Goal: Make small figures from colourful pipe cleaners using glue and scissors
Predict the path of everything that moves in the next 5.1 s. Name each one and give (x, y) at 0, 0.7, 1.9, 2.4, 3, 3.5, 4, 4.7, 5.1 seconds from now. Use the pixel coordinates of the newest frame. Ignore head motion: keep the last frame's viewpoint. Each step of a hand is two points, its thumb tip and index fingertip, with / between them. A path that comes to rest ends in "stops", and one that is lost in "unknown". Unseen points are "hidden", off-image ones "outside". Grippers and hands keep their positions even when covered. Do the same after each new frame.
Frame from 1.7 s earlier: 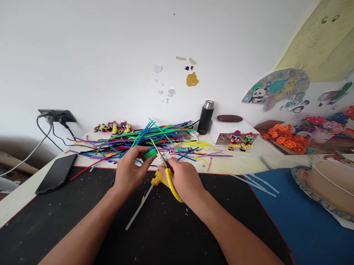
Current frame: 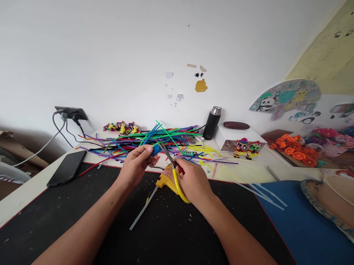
right hand: (164, 169)/(172, 168) (164, 171)/(172, 173) (169, 170)/(173, 171) (170, 169)/(173, 172) (162, 173)/(173, 174) (157, 181)/(171, 172) (159, 177)/(172, 172) (161, 173)/(172, 174) (163, 171)/(171, 173)

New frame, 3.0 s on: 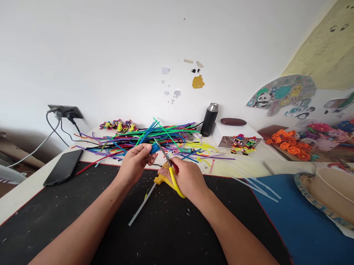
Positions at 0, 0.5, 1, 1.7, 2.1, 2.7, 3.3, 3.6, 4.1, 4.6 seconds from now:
scissors with yellow and red handles: (169, 163) (169, 164) (169, 163) (169, 164) (170, 164) (171, 163) (176, 159) (177, 159) (175, 159) (172, 161)
small green and blue pipe cleaner figure: (154, 148) (153, 148) (153, 148) (155, 149) (156, 149) (157, 150) (161, 151) (165, 157) (155, 149) (151, 147)
left hand: (154, 146)/(152, 152) (153, 146)/(151, 152) (153, 145)/(151, 153) (154, 147)/(153, 153) (156, 147)/(154, 153) (156, 148)/(155, 153) (159, 152)/(158, 152) (168, 164)/(166, 155) (162, 153)/(157, 150) (158, 151)/(153, 145)
right hand: (159, 170)/(170, 171) (155, 178)/(169, 169) (156, 174)/(169, 169) (158, 170)/(170, 170) (160, 168)/(169, 170) (162, 164)/(169, 169) (164, 161)/(169, 164) (164, 161)/(168, 164) (162, 164)/(167, 162) (157, 172)/(164, 162)

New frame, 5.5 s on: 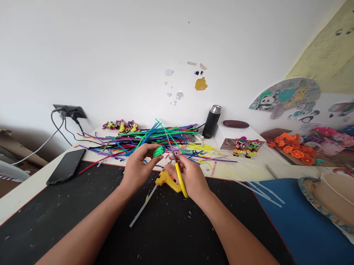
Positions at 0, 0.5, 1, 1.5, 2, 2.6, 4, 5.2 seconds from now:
scissors with yellow and red handles: (176, 162) (179, 161) (181, 161) (183, 159) (182, 158) (182, 159) (181, 158) (175, 163)
small green and blue pipe cleaner figure: (158, 152) (168, 161) (168, 161) (167, 159) (168, 159) (168, 159) (157, 148) (158, 151)
left hand: (164, 157)/(160, 149) (172, 168)/(169, 156) (171, 167)/(169, 159) (170, 163)/(168, 159) (170, 163)/(169, 160) (170, 163)/(168, 159) (161, 153)/(154, 146) (164, 156)/(156, 149)
right hand: (164, 166)/(168, 161) (167, 162)/(169, 160) (167, 163)/(172, 161) (170, 159)/(172, 162) (174, 154)/(172, 168) (176, 153)/(174, 167) (172, 156)/(169, 161) (165, 167)/(173, 169)

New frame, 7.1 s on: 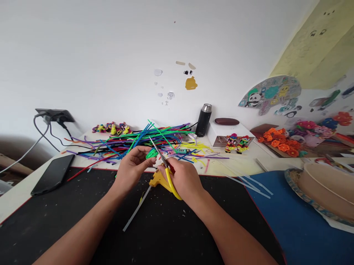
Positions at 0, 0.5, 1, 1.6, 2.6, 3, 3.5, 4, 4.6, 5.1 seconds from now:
scissors with yellow and red handles: (165, 165) (173, 157) (174, 158) (171, 158) (172, 157) (172, 157) (170, 159) (170, 158) (167, 164) (165, 164)
small green and blue pipe cleaner figure: (152, 154) (150, 150) (154, 155) (157, 159) (157, 159) (158, 160) (158, 162) (158, 162) (150, 149) (150, 150)
left hand: (157, 157)/(151, 152) (152, 153)/(151, 150) (159, 160)/(152, 152) (162, 164)/(156, 156) (162, 165)/(157, 157) (162, 165)/(157, 157) (163, 165)/(159, 158) (163, 165)/(159, 159) (151, 152)/(152, 149) (149, 150)/(151, 154)
right hand: (159, 167)/(165, 168) (160, 163)/(164, 158) (162, 158)/(165, 162) (163, 156)/(164, 169) (164, 155)/(164, 168) (164, 156)/(163, 168) (163, 156)/(163, 168) (163, 156)/(163, 170) (156, 169)/(163, 166) (156, 169)/(166, 171)

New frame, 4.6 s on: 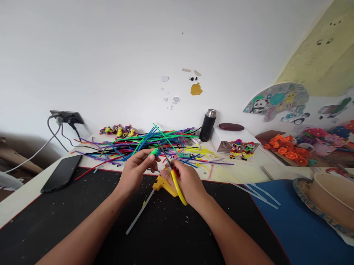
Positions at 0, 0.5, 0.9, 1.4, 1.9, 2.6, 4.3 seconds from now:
scissors with yellow and red handles: (171, 168) (169, 168) (169, 168) (170, 169) (170, 168) (172, 165) (111, 187)
small green and blue pipe cleaner figure: (155, 152) (155, 154) (154, 155) (154, 155) (156, 156) (154, 152) (141, 149)
left hand: (156, 155)/(157, 153) (154, 154)/(156, 158) (154, 152)/(154, 163) (155, 153)/(153, 165) (156, 154)/(153, 165) (153, 152)/(152, 157) (135, 149)/(143, 150)
right hand: (160, 172)/(166, 170) (160, 173)/(170, 175) (161, 174)/(169, 174) (162, 173)/(170, 173) (161, 174)/(168, 174) (158, 174)/(164, 167) (139, 175)/(142, 180)

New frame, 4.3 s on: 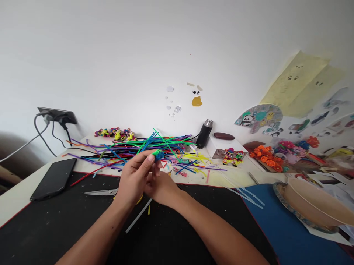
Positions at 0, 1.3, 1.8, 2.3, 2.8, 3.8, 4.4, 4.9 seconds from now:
small green and blue pipe cleaner figure: (158, 155) (175, 168) stops
left hand: (155, 155)/(157, 156) (176, 168)/(172, 166) (176, 167)/(171, 168) (176, 166)/(172, 170) (177, 167)/(170, 171) (176, 172)/(173, 166) (178, 169)/(173, 167) (179, 171)/(174, 168)
right hand: (145, 180)/(147, 184) (178, 165)/(175, 168) (179, 164)/(175, 169) (174, 169)/(172, 167) (175, 167)/(173, 168) (177, 166)/(178, 174) (178, 165)/(173, 165) (177, 167)/(175, 169)

